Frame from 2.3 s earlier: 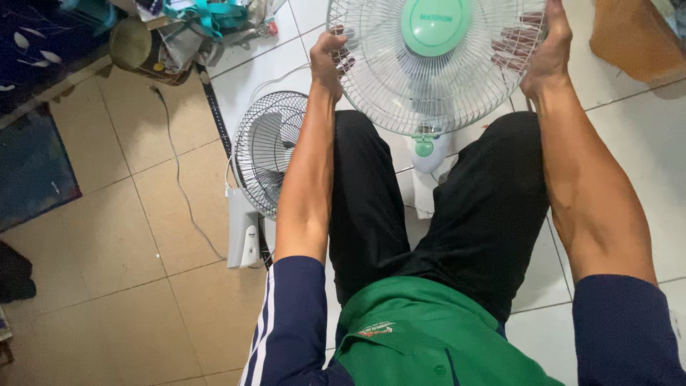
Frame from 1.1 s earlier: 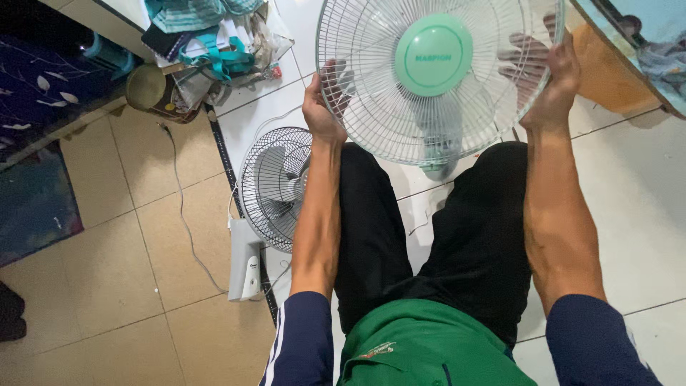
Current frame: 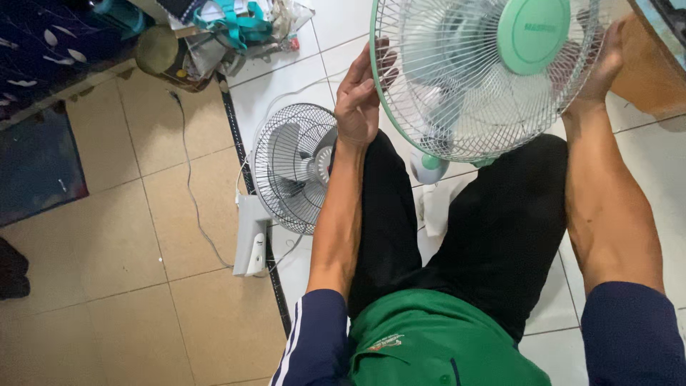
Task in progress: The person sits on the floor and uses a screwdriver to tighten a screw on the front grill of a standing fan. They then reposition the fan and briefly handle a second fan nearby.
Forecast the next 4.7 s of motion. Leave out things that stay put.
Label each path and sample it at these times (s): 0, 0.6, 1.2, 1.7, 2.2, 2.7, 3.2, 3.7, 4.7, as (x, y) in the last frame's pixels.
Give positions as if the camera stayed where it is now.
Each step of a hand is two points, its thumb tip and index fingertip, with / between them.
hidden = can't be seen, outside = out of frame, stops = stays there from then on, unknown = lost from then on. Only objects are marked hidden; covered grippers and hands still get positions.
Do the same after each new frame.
white fan with mint green hub: (485, 70) (491, 69) (473, 66) (467, 67) (462, 83) (461, 95) (451, 101) (452, 93) (465, 94)
left hand: (369, 86)/(374, 44) (371, 64)/(386, 36) (345, 40)/(370, 22) (344, 43)/(368, 29) (357, 61)/(371, 56) (362, 70)/(368, 70) (357, 78)/(367, 76) (356, 70)/(368, 73) (269, 184)/(233, 190)
right hand: (623, 29)/(576, 2) (636, 31)/(586, 19) (635, 39)/(598, 20) (620, 42)/(588, 35) (582, 64)/(565, 50) (576, 74)/(558, 63) (557, 82)/(542, 76) (551, 84)/(539, 81) (548, 63)/(539, 63)

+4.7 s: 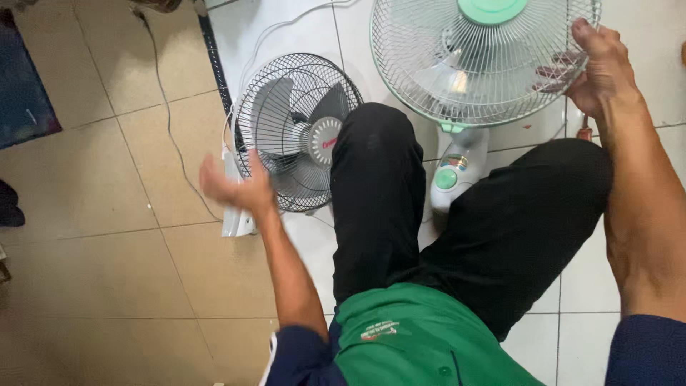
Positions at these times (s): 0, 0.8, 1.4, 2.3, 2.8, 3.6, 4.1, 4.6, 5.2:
white fan with mint green hub: (480, 56) (463, 59) (469, 58) (466, 55) (500, 59) (493, 61) (489, 62) stops
grey fan with dark wire grill: (294, 137) (285, 113) (289, 96) (287, 91) (319, 54) (304, 47) (329, 62) (335, 77) (338, 80)
left hand: (256, 148)/(217, 152) (317, 183)/(283, 163) (262, 137)/(264, 125) (254, 139)/(251, 111) (253, 70)/(270, 59) (238, 72)/(254, 68) (288, 71)/(282, 60) (300, 100)/(287, 81) (329, 160)/(308, 106)
right hand: (582, 25)/(570, 23) (550, 44)/(549, 25) (558, 43)/(550, 23) (564, 55)/(540, 30) (599, 67)/(580, 42) (584, 66)/(575, 41) (579, 68)/(579, 35) (578, 63)/(584, 40) (592, 59)/(580, 42)

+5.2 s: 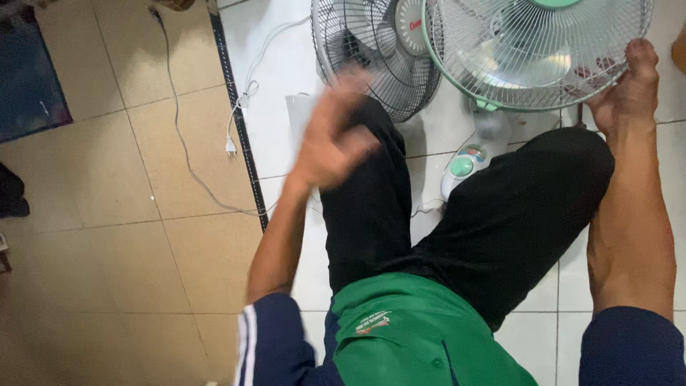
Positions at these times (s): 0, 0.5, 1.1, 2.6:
white fan with mint green hub: (527, 47) (531, 51) (528, 52) (534, 33)
left hand: (362, 130)/(347, 75) (378, 100)/(369, 71) (459, 145)/(467, 101) (437, 120)/(435, 91)
right hand: (632, 50)/(619, 34) (620, 64)/(629, 43) (623, 61)/(619, 40) (667, 31)/outside

